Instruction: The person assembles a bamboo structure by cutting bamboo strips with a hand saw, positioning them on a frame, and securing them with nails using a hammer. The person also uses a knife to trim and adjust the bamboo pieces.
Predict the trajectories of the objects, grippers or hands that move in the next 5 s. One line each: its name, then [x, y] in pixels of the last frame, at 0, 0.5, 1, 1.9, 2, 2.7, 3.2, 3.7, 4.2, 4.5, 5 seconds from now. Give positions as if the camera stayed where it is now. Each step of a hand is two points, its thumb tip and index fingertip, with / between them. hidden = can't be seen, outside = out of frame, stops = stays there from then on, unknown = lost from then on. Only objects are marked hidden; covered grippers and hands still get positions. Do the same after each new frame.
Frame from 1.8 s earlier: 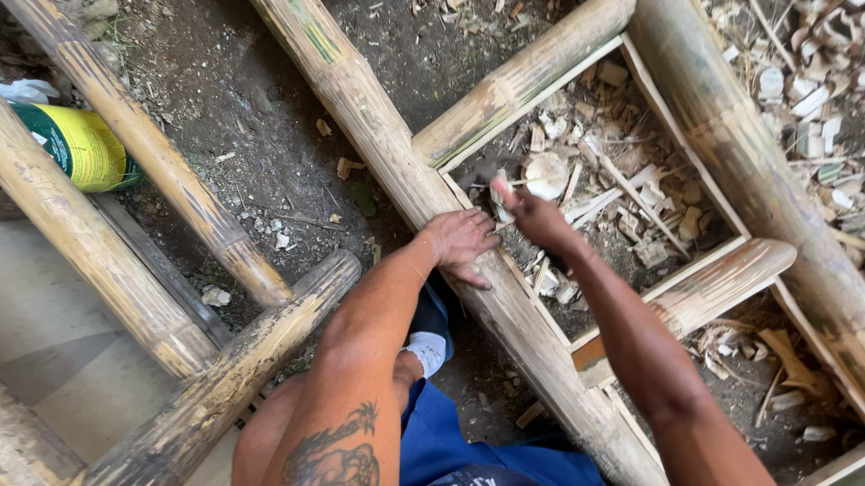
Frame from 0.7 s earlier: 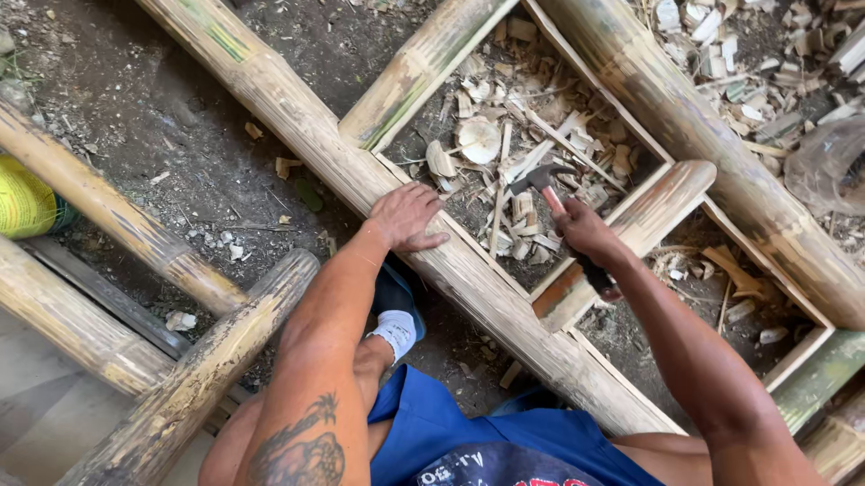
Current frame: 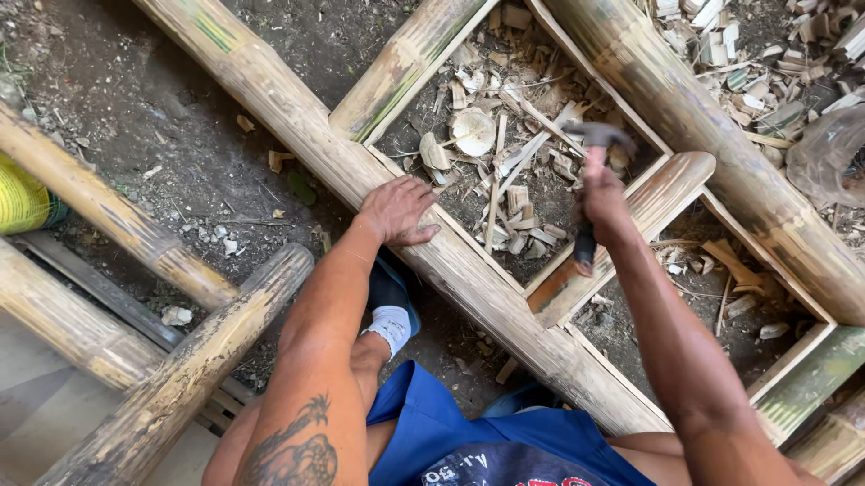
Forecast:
claw hammer: [592, 186] [525, 251] [564, 213] [511, 229] [492, 226] [442, 213] [499, 264] [624, 379] [667, 266] [684, 245] [663, 242]
yellow-handled hand saw: hidden hidden hidden hidden hidden outside outside outside outside [639, 29] [619, 58]
left hand: [436, 228]/[431, 190] [436, 231]/[434, 192] [436, 228]/[432, 190] [437, 227]/[430, 191] [426, 214]/[421, 194] [419, 80]/[381, 53] [480, 142]/[449, 113] [601, 292]/[580, 238] [556, 160]/[552, 97] [554, 133]/[530, 96] [583, 148]/[506, 124]
right hand: [570, 189]/[565, 192] [539, 219]/[540, 236] [543, 202]/[540, 207] [491, 225]/[495, 227] [467, 217]/[470, 222] [419, 204]/[432, 208] [483, 260]/[493, 272] [615, 358]/[616, 360] [657, 253]/[670, 241] [669, 237]/[685, 215] [798, 448]/[789, 416]

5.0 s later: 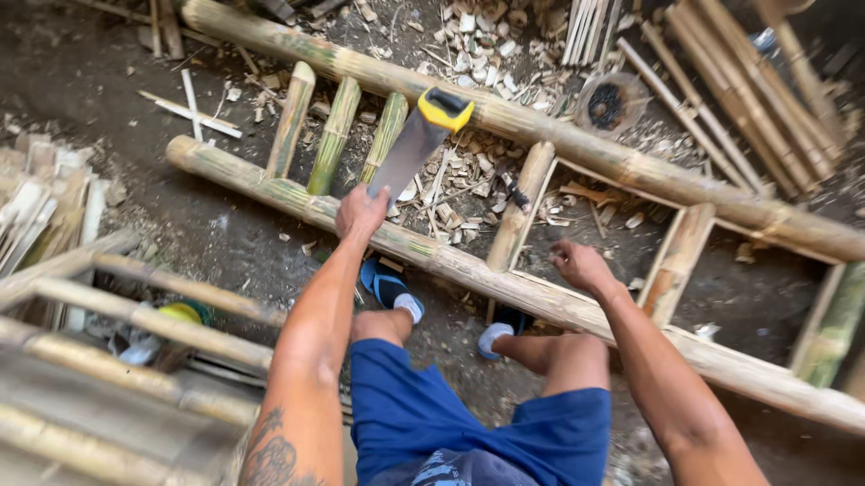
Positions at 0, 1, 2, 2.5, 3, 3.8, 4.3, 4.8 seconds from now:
yellow-handled hand saw: [419, 139] [273, 37] [268, 108] [312, 178] [339, 185] [349, 167] [355, 154] [355, 154]
left hand: [387, 190]/[370, 190] [256, 78]/[252, 65] [380, 120]/[383, 136] [445, 133]/[446, 141] [455, 164]/[453, 175] [605, 90]/[608, 87] [600, 42]/[603, 42] [564, 106]/[558, 122]
right hand: [551, 257]/[553, 248] [304, 25]/[297, 25] [278, 80]/[249, 105] [347, 154]/[321, 171] [380, 160]/[352, 172] [545, 98]/[551, 110] [511, 99]/[510, 113] [471, 88]/[472, 101]

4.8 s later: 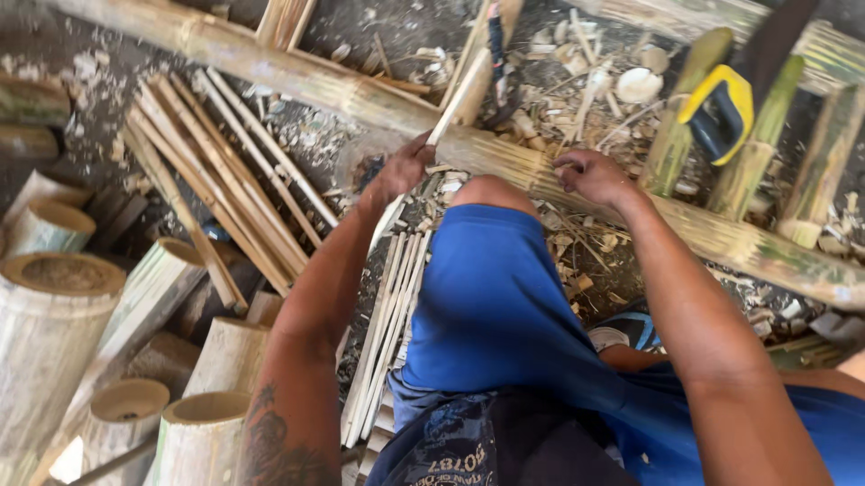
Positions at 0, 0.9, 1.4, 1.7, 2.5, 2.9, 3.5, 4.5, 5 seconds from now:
yellow-handled hand saw: [750, 70] [750, 70] [750, 70] [750, 70] [750, 70] [750, 70] [750, 70] [726, 83] [689, 26]
thin bamboo strip: [432, 140] [588, 150] [585, 169] [577, 167] [582, 164] [578, 165] [578, 166] [514, 99] [357, 142]
left hand: [432, 150]/[437, 140] [590, 150]/[596, 147] [578, 165]/[583, 163] [575, 161]/[576, 158] [586, 160]/[581, 156] [629, 178]/[635, 169] [622, 182]/[638, 176] [568, 113]/[585, 98] [401, 112]/[407, 95]
right hand: [560, 174]/[555, 165] [694, 189]/[688, 199] [680, 189]/[698, 197] [668, 192]/[676, 193] [675, 189]/[685, 195] [675, 190]/[683, 196] [673, 189]/[683, 197] [669, 155]/[715, 127] [635, 116]/[658, 89]

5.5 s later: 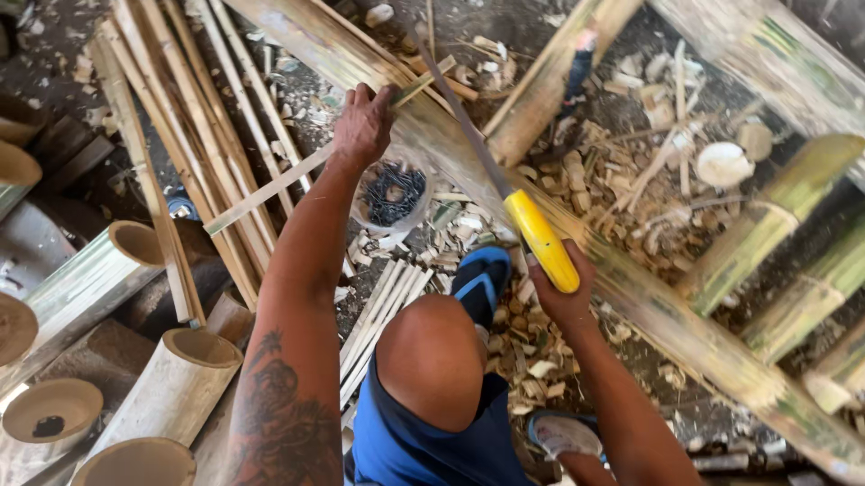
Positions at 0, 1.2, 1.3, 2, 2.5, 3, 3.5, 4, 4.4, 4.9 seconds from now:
yellow-handled hand saw: [500, 182] [428, 148] [444, 166] [396, 102] [404, 112] [429, 136] [454, 169] [456, 173] [432, 146] [412, 109]
thin bamboo strip: [331, 149] [330, 141] [328, 140] [327, 137] [332, 144] [341, 145] [336, 144] [331, 140] [335, 141] [313, 160]
left hand: [390, 116]/[396, 97] [380, 88]/[367, 128] [382, 90]/[368, 128] [375, 87]/[366, 123] [389, 103]/[376, 133] [386, 95]/[377, 132] [383, 98]/[375, 128] [374, 89]/[369, 118] [378, 89]/[371, 120] [368, 93]/[363, 117]
right hand: [532, 259]/[543, 257] [461, 210]/[462, 199] [471, 218]/[471, 206] [437, 182]/[442, 182] [434, 175]/[436, 165] [472, 207]/[472, 196] [485, 228]/[489, 221] [487, 228]/[484, 228] [470, 211]/[471, 203] [448, 174]/[446, 161]

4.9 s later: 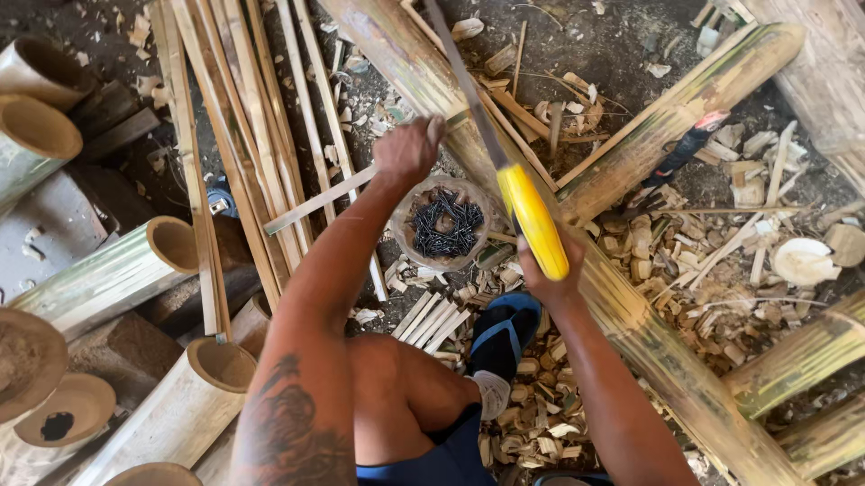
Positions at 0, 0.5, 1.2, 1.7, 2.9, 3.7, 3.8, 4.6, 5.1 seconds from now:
yellow-handled hand saw: [497, 155] [505, 210] [498, 187] [537, 179] [502, 238] [495, 174] [512, 199] [520, 255] [525, 251]
thin bamboo strip: [368, 173] [378, 165] [374, 155] [359, 151] [347, 153] [343, 164] [343, 167] [430, 137] [449, 120]
left hand: [442, 114]/[428, 134] [456, 116]/[435, 143] [450, 116]/[433, 135] [398, 97]/[381, 111] [452, 121]/[433, 131] [419, 110]/[411, 109] [386, 137]/[370, 132] [458, 113]/[438, 142] [454, 116]/[429, 152]
right hand: [522, 233]/[522, 218] [530, 289]/[530, 283] [522, 257]/[521, 243] [560, 278]/[562, 265] [535, 318]/[535, 290] [526, 259]/[527, 247] [545, 291]/[546, 280] [552, 335]/[550, 325] [549, 326]/[549, 316]

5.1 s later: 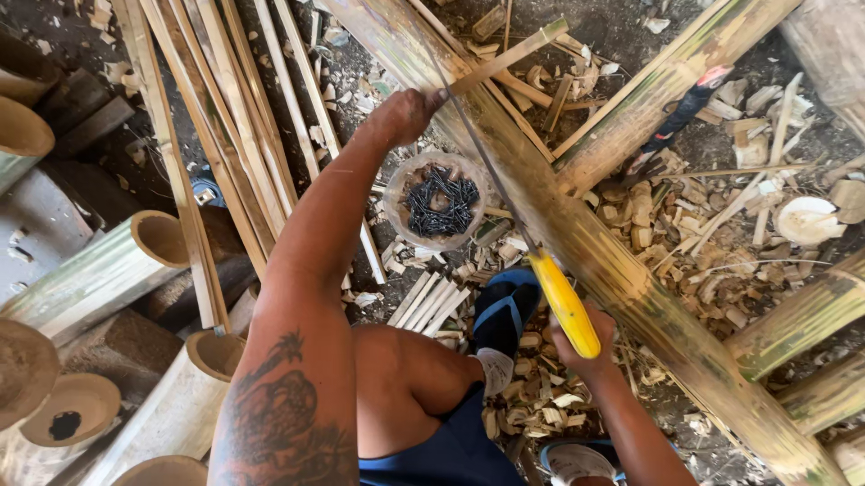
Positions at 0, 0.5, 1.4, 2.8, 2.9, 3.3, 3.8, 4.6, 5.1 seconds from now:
claw hammer: [673, 121] [673, 121] [673, 121] [623, 309] [613, 300] [615, 271] [613, 274] [601, 268] [605, 273]
yellow-handled hand saw: [523, 232] [558, 62] [561, 81] stops
thin bamboo strip: [435, 99] [432, 124] [727, 312] [722, 439] [722, 439] [722, 439] [706, 432] [707, 434] [691, 422]
small dark nail: hidden hidden hidden hidden [442, 183] [520, 198] [546, 197] stops
left hand: [444, 94]/[420, 134] [432, 129]/[414, 122] [591, 278]/[627, 272] [439, 180]/[437, 181] [438, 177]/[440, 173] [515, 195]/[523, 186] [547, 199]/[551, 196] stops
right hand: [551, 307]/[550, 297] [564, 159]/[575, 144] [677, 191]/[664, 146] [598, 303]/[624, 278] [597, 292]/[616, 270] [600, 265]/[622, 259] [598, 267]/[621, 262] [591, 285]/[604, 237] [590, 275]/[605, 238]

